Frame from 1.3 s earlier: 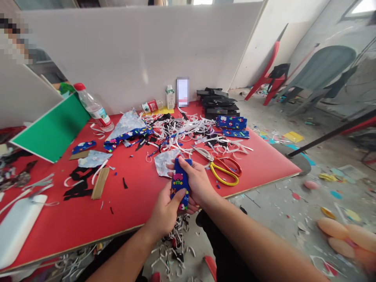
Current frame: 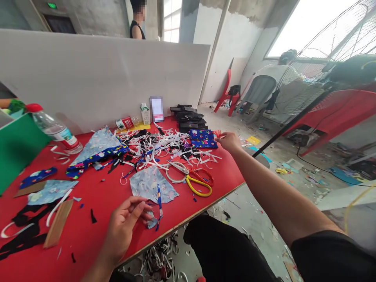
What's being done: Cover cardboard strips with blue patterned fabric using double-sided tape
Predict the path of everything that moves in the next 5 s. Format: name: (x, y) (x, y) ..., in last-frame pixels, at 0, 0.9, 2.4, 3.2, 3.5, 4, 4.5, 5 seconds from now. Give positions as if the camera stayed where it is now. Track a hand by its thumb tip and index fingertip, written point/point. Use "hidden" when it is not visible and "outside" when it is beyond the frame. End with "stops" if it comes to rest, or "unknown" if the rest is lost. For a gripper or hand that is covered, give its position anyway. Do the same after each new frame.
brown cardboard strip: (59, 223) (59, 223) (122, 183) (120, 185) (108, 187) (118, 185) (127, 183) (125, 183)
roll of double-sided tape: (176, 172) (176, 172) (174, 173) (142, 156) (137, 169) (140, 179) (134, 180) (139, 178)
left hand: (145, 201)/(146, 202) (156, 211)/(155, 222) (127, 180)/(121, 177) (119, 184)/(120, 180) (105, 185)/(87, 173) (127, 188)/(132, 178) (123, 180)/(125, 183) (127, 184)/(127, 183)
right hand: (217, 132)/(220, 131) (213, 164)/(215, 159) (182, 183)/(182, 181) (140, 154)/(136, 152) (132, 171)/(127, 166) (131, 183)/(126, 178) (144, 157)/(137, 155) (133, 175)/(123, 173)

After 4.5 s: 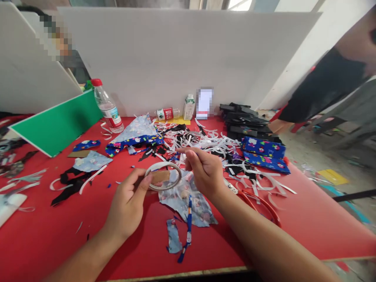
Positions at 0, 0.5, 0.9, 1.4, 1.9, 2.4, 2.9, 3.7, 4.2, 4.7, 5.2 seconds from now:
brown cardboard strip: (156, 178) (153, 178) (150, 178) (152, 178) (157, 179) (156, 179) (153, 180) (153, 180) (155, 181) (158, 181) (159, 186)
roll of double-sided tape: (163, 175) (175, 175) (165, 185) (165, 188) (170, 188) (169, 188) (165, 190) (175, 183) (181, 175) (185, 175) (181, 177)
left hand: (153, 173)/(154, 177) (158, 180)/(156, 177) (150, 175)/(154, 167) (161, 176)/(165, 168) (164, 178)/(170, 165) (165, 180)/(168, 165) (161, 180)/(167, 164) (150, 172)/(158, 168) (145, 175)/(153, 167) (145, 177)/(154, 172) (160, 188)/(160, 193)
right hand: (184, 151)/(175, 148) (168, 172)/(157, 164) (165, 180)/(162, 181) (160, 180)/(162, 183) (163, 175)/(163, 179) (161, 175)/(163, 180) (161, 177)/(164, 181) (165, 172)/(168, 176) (168, 166)/(177, 171) (169, 165)/(180, 171) (166, 176)/(164, 179)

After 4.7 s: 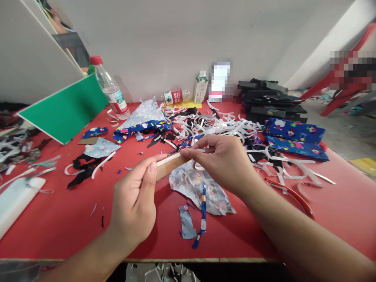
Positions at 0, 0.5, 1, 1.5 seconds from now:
brown cardboard strip: (169, 166) (170, 171) (174, 181) (172, 178)
left hand: (154, 163)/(164, 157) (171, 175)/(171, 179) (174, 175)/(173, 195) (172, 171)/(166, 194)
right hand: (180, 150)/(192, 157) (178, 162)/(175, 165) (174, 173)/(173, 175) (176, 166)/(177, 173)

